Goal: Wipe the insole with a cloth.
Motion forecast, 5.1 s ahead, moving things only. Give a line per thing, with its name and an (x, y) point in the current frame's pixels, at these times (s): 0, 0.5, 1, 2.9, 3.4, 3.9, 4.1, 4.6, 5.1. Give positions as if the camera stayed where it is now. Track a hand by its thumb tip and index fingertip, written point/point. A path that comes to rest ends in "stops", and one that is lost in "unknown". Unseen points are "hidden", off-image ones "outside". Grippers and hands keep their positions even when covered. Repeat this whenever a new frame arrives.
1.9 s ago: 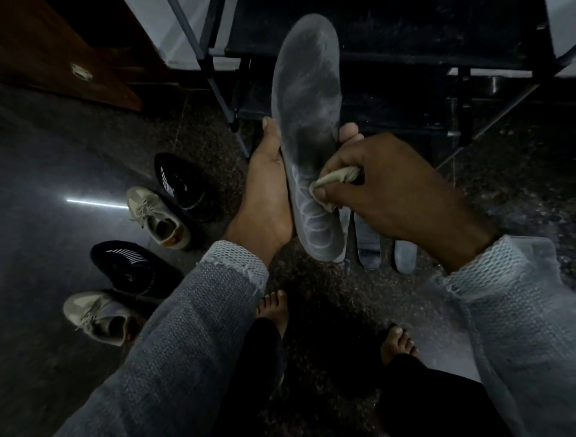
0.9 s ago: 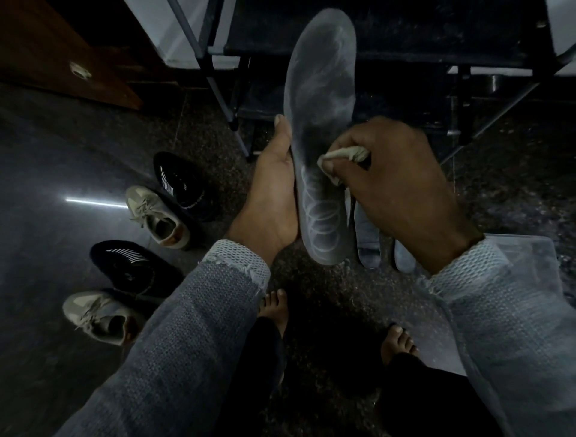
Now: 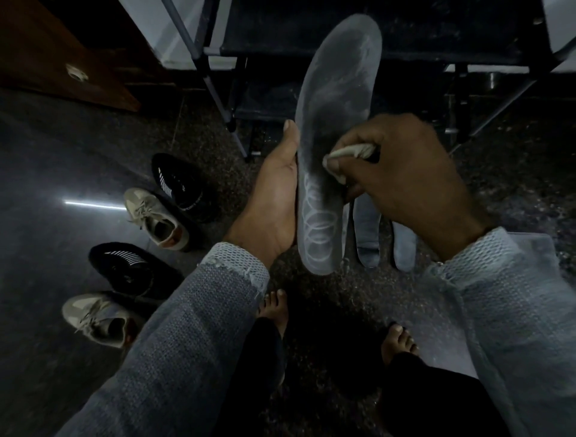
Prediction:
small cream cloth: (347, 155) (351, 146) (341, 150) (319, 192) (324, 181) (325, 168) (317, 181) (317, 182) (326, 168)
right hand: (329, 156)/(332, 158) (335, 148)/(336, 147) (322, 150)/(322, 153) (301, 202)/(301, 202) (306, 187)/(308, 188) (308, 173)/(310, 174) (300, 188)/(300, 187) (298, 192)/(301, 189) (307, 176)/(309, 174)

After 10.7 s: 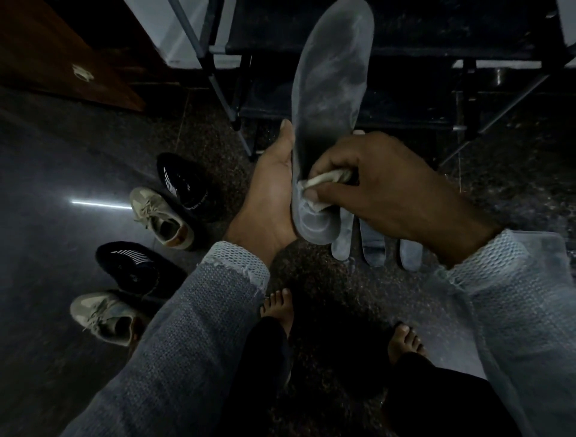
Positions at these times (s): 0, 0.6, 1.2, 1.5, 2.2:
small cream cloth: (322, 182) (314, 176) (330, 153) (319, 171) (322, 174)
left hand: (291, 123)/(341, 143) (288, 122)/(347, 132) (300, 125)/(354, 130) (296, 127)/(352, 137) (305, 273)/(301, 276)
right hand: (303, 191)/(306, 191) (293, 180)/(298, 185) (310, 151)/(312, 158) (300, 174)/(303, 177) (302, 181)/(305, 179)

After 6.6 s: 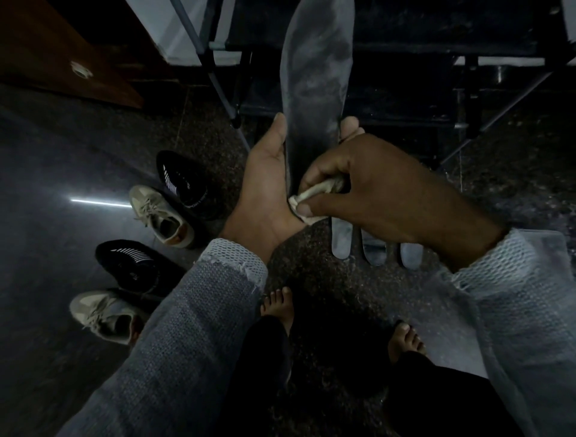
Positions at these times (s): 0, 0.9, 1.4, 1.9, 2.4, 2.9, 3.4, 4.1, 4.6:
mottled grey insole: (314, 106) (311, 107) (309, 106) (307, 105) (307, 114) (313, 135) (322, 137) (333, 144) (325, 166)
small cream cloth: (312, 194) (325, 189) (329, 192) (345, 181) (342, 187) (343, 173) (361, 146) (372, 154) (354, 179)
right hand: (295, 205)/(297, 205) (310, 197)/(312, 199) (313, 204)/(317, 203) (329, 194)/(331, 193) (324, 205)/(324, 199) (324, 179)/(331, 178) (342, 144)/(348, 150) (352, 153)/(357, 158) (338, 178)/(344, 182)

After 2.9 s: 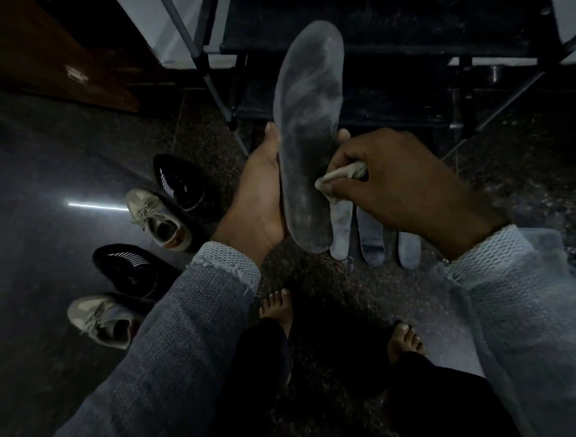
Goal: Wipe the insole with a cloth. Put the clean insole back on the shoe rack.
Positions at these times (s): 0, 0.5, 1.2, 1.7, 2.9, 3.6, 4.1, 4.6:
mottled grey insole: (309, 137) (318, 139) (328, 146) (320, 168) (309, 208) (309, 210) stops
small cream cloth: (337, 176) (356, 148) (367, 157) (350, 181) (326, 215) (322, 217) (323, 219) (340, 199)
left hand: (290, 207)/(308, 207) (289, 132)/(334, 141) (297, 150)/(310, 148) (298, 175)/(305, 175) (296, 212)/(301, 212) (286, 297)/(280, 286) (281, 290)/(275, 280) (297, 286)/(294, 273)
right hand: (319, 181)/(326, 181) (337, 147)/(343, 152) (347, 155)/(352, 161) (334, 180)/(340, 184) (316, 211)/(320, 217) (315, 213)/(319, 217) (316, 215)/(320, 218) (340, 201)/(340, 199)

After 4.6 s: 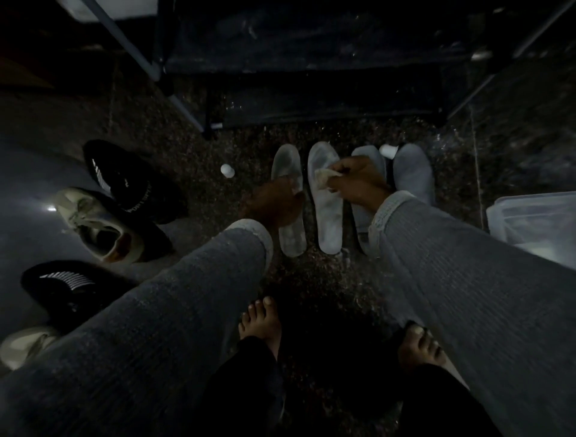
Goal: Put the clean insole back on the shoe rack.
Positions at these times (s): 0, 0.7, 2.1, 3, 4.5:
small cream cloth: (326, 178) outside (538, 272) (530, 266) hidden
dark grey insole with black heel: (365, 209) (365, 209) (365, 209) (370, 199) (378, 160)
plain blue-grey insole: (415, 180) (415, 180) (415, 180) (414, 199) (439, 165)
left hand: (285, 286)/(281, 271) (498, 239)/(477, 204) (505, 282)/(493, 250) (375, 221)/(360, 213) (365, 176)/(364, 173)
right hand: (325, 179)/(326, 177) outside (534, 270)/(536, 266) (430, 214)/(433, 213) (468, 183)/(480, 180)

